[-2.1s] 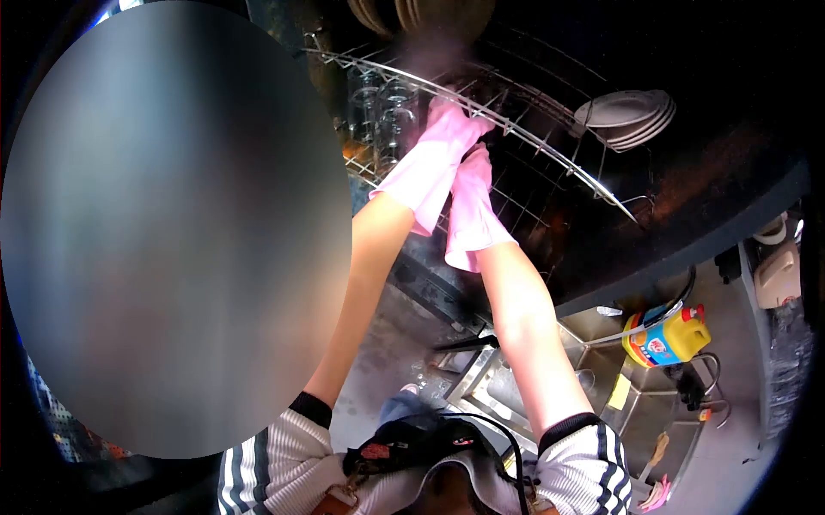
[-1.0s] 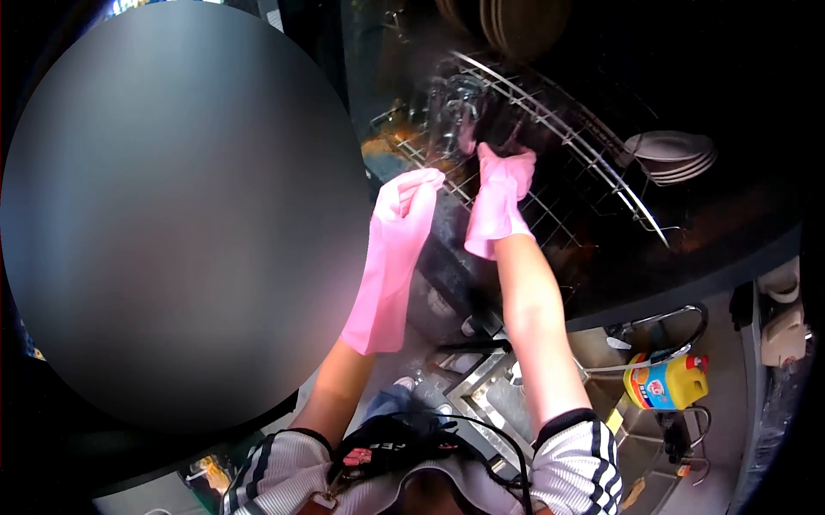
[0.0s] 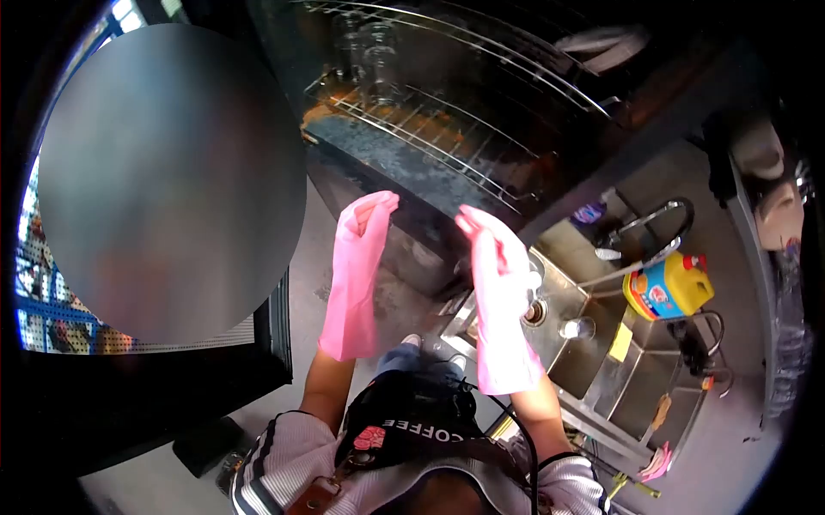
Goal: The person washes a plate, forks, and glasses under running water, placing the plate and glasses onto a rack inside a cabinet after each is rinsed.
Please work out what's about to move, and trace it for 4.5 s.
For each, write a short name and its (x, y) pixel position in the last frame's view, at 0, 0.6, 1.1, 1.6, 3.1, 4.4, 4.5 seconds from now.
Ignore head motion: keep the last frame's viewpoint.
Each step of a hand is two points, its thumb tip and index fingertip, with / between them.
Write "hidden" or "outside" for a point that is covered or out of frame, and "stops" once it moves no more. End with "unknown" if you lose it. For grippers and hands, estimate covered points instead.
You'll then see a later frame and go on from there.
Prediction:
clear drinking glass: (577, 328) (577, 328) (580, 325) (565, 291) (567, 283) (579, 276) (576, 277)
left hand: (384, 207)/(387, 195) (443, 289)/(443, 282) (484, 327)/(484, 323) (572, 290)/(562, 273) (547, 307)/(554, 292) (573, 263)/(563, 266) (579, 264)/(565, 266)
right hand: (480, 233)/(475, 214) (597, 284)/(590, 288) (590, 325)/(580, 316) (582, 302)/(575, 299) (567, 289)/(580, 275) (592, 288)/(588, 273) (582, 280)/(579, 274)

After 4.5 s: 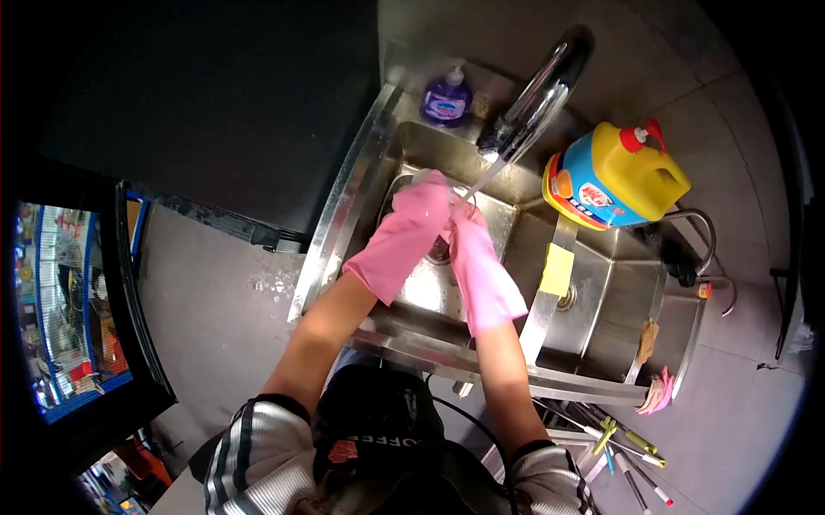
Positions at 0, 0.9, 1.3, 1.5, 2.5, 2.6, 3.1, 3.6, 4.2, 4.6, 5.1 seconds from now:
clear drinking glass: (451, 197) (449, 220) (428, 227) (423, 244) (480, 208) (483, 205) (477, 178) (446, 192) (474, 174) (455, 201) (472, 186)
left hand: (444, 179)/(434, 186) (382, 232)/(387, 224) (399, 252)/(398, 225) (414, 273)/(421, 219) (479, 200)/(475, 197) (480, 185)/(475, 197) (482, 203)/(477, 209) (449, 233)/(430, 183) (485, 167)/(485, 184) (471, 202)/(472, 179) (469, 185)/(464, 168)
right hand: (451, 202)/(449, 193) (463, 208)/(448, 217) (459, 232)/(452, 227) (448, 241)/(435, 240) (506, 204)/(476, 192) (512, 205)/(484, 191) (493, 196)/(480, 187) (438, 172)/(479, 164) (491, 179)/(501, 177) (503, 178)/(478, 169) (484, 186)/(472, 180)

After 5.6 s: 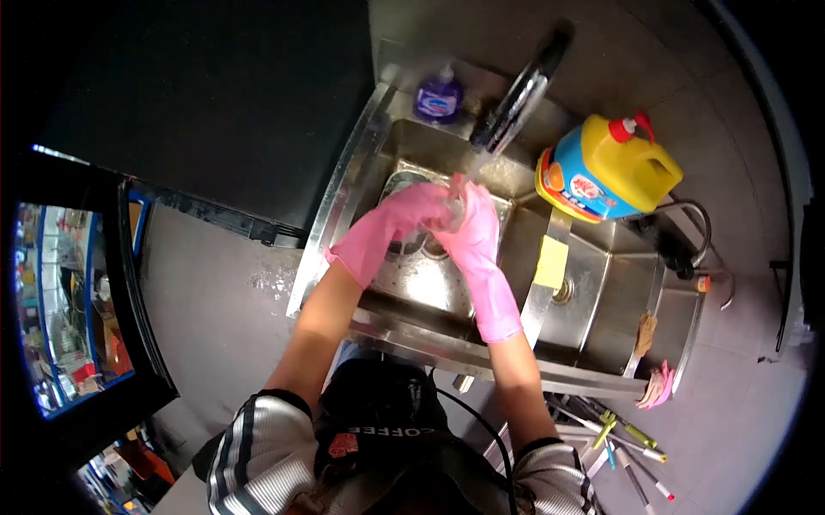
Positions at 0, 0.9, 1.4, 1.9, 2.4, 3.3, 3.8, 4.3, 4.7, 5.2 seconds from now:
clear drinking glass: (447, 209) (435, 219) (451, 209) (433, 192) (453, 210) (434, 199) (442, 179) (460, 220) (431, 181) (459, 205)
left hand: (449, 216)/(458, 210) (388, 207)/(398, 205) (368, 226)/(380, 220) (376, 228)/(389, 223) (364, 235)/(378, 229) (406, 185)/(413, 181) (457, 190)/(450, 170) (464, 226)/(485, 206) (393, 211)/(407, 198) (369, 220)/(382, 212)
right hand: (432, 224)/(452, 185) (443, 218)/(443, 220) (458, 210)/(458, 214) (449, 200)/(453, 185) (472, 206)/(467, 215) (449, 209)/(438, 198) (477, 236)/(459, 241) (448, 190)/(439, 184) (439, 173)/(434, 168) (457, 220)/(473, 185)

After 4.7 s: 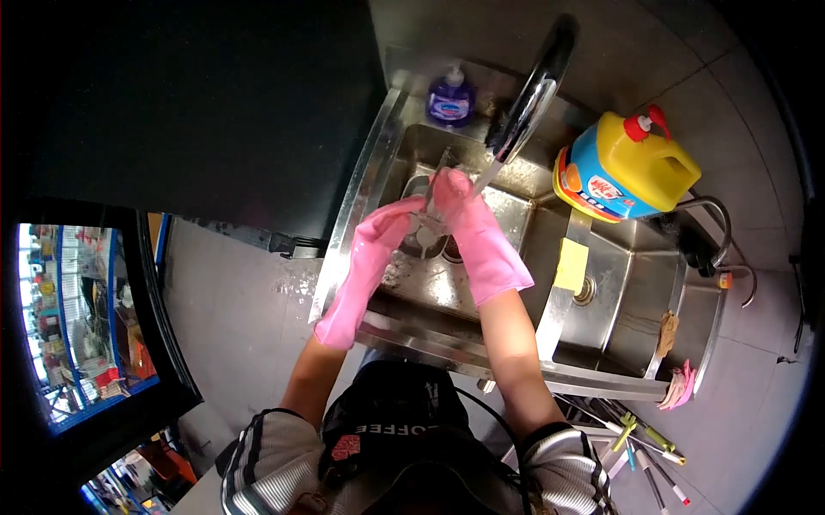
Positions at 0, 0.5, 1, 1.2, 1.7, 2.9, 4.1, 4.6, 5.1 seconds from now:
clear drinking glass: (447, 187) (476, 210) (454, 199) (465, 198) (476, 202) (479, 216) (448, 209) (462, 191) (467, 213)
left hand: (408, 221)/(422, 208) (385, 230)/(397, 221) (425, 209)/(432, 196) (460, 194)/(464, 183) (455, 205)/(462, 192) (473, 191)/(496, 201) (433, 211)/(450, 192) (427, 182)/(466, 180) (456, 203)/(481, 212)
right hand: (455, 179)/(450, 173) (474, 226)/(489, 189) (444, 210)/(473, 175) (454, 214)/(479, 177) (480, 211)/(487, 191) (495, 221)/(492, 205) (481, 227)/(476, 221) (516, 249)/(516, 235) (569, 279)/(568, 270)

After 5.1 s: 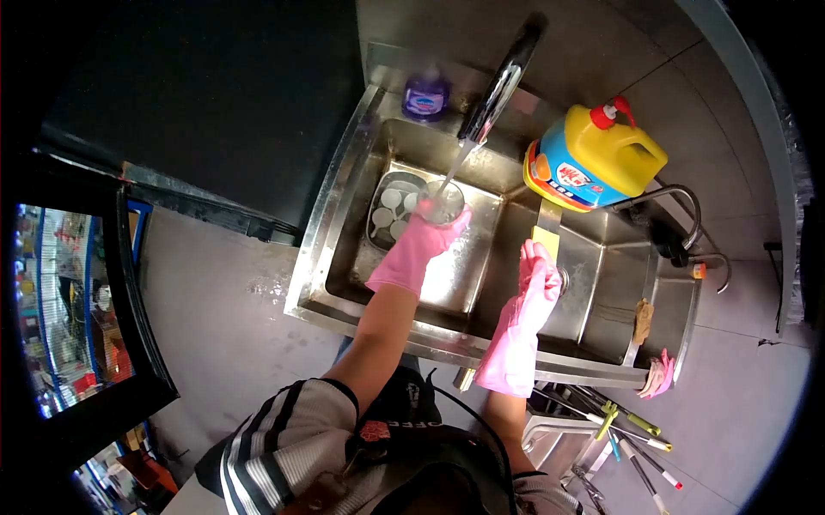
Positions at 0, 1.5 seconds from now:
clear drinking glass: (440, 203) (323, 262)
left hand: (430, 193)/(453, 202) (274, 242)/(314, 227)
right hand: (541, 260)/(540, 252) (501, 276)/(495, 262)

